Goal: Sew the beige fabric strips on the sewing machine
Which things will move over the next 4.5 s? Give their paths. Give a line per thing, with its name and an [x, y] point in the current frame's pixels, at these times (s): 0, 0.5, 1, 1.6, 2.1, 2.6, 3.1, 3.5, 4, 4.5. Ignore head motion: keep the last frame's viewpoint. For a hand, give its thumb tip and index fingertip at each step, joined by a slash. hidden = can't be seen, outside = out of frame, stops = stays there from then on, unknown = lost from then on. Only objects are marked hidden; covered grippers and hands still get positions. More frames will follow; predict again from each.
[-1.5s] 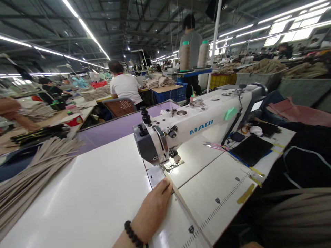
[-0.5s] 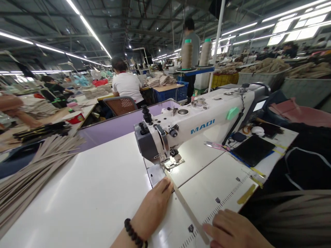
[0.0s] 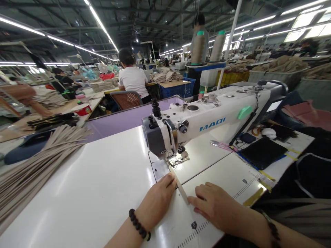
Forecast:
beige fabric strip: [179, 186] [173, 174] [169, 168] [168, 165] [168, 164] [146, 141] [142, 141] [134, 146] [119, 163] [135, 179]
left hand: [172, 188]/[181, 185] [173, 184]/[179, 184] [169, 178]/[175, 173] [166, 172]/[170, 173] [156, 155]/[162, 156] [155, 153]/[161, 153] [154, 157]/[158, 159] unknown
right hand: [195, 207]/[192, 204] [182, 187]/[180, 183] [176, 174]/[173, 171] [176, 175]/[172, 169] [176, 175]/[173, 171] [177, 174]/[173, 171] [176, 174]/[173, 171] [176, 174]/[173, 171] [176, 174]/[173, 171] [178, 172]/[173, 170]

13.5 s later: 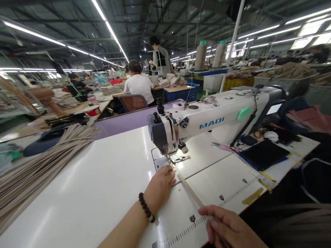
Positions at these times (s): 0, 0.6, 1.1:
beige fabric strip: [190, 192] [180, 182] [177, 175]
left hand: [173, 177]/[178, 177] [172, 175]/[177, 174] [171, 176]/[175, 171]

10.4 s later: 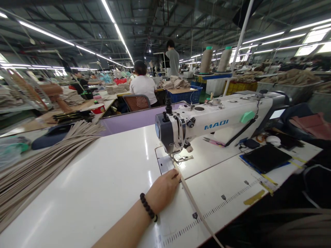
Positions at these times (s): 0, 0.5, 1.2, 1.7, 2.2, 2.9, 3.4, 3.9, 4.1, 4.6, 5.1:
beige fabric strip: [190, 196] [187, 192] [180, 176] [176, 168] [176, 166] [173, 162] [173, 160] [173, 161] [172, 161] [146, 141] [141, 151]
left hand: [177, 180]/[184, 181] [178, 181]/[183, 180] [177, 180]/[182, 182] [176, 176]/[179, 177] [176, 176]/[181, 177] [168, 161]/[172, 164] unknown

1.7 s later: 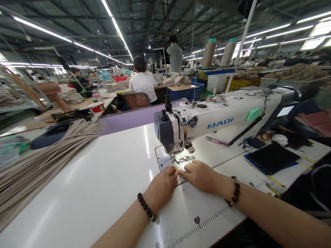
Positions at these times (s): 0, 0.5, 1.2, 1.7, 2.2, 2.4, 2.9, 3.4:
beige fabric strip: [177, 169] [177, 167] [174, 162] [174, 161] [174, 161] [173, 161] [146, 140] [140, 151]
left hand: [177, 177]/[180, 178] [177, 177]/[182, 178] [169, 161]/[172, 165] unknown
right hand: [185, 176]/[180, 174] [182, 176]/[182, 175] [181, 171]/[179, 170] [181, 171]/[179, 170] [182, 170]/[178, 169] [182, 171]/[179, 170] [180, 170]/[181, 171] [180, 169]/[180, 171]

